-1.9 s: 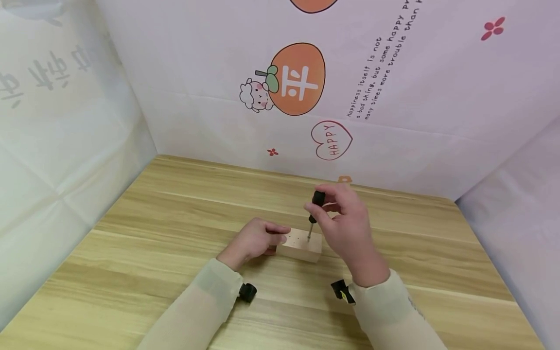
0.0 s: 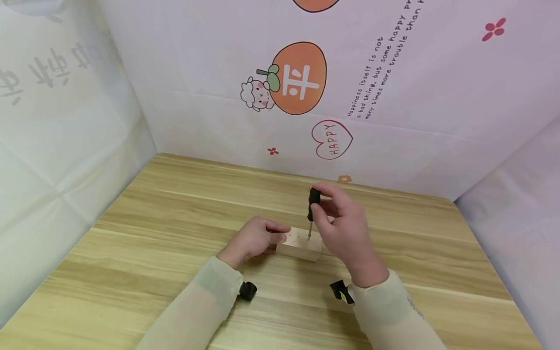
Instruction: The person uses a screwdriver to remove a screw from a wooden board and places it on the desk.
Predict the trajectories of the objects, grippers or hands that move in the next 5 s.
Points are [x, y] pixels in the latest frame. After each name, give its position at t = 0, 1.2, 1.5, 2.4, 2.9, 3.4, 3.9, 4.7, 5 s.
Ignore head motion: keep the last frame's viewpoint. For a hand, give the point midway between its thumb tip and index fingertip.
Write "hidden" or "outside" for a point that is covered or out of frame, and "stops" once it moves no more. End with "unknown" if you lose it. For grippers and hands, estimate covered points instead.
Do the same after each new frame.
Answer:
right hand: [315, 197] [316, 198] [318, 196] [317, 195] [318, 194] [325, 191] stops

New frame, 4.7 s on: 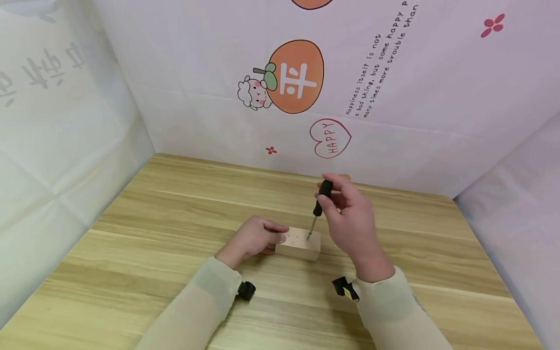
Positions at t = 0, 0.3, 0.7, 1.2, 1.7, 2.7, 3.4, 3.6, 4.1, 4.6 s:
black-handled screwdriver: [319, 206] [318, 207] [325, 202] [375, 215] [394, 260] [396, 280] [384, 277] stops
right hand: [324, 187] [323, 190] [338, 179] [390, 190] [397, 229] [393, 251] [385, 248] [384, 248] [414, 203] [327, 230]

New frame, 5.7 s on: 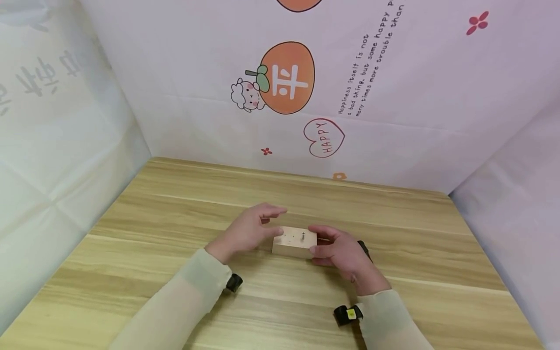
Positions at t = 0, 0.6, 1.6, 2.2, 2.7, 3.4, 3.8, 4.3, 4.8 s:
small metal screw: [303, 236] [304, 235] hidden hidden hidden [302, 232] [288, 223] [261, 236] [257, 273]
left hand: [291, 221] [314, 229] [316, 233] [314, 235] [315, 235] [311, 224] [297, 212] [269, 226] [266, 263]

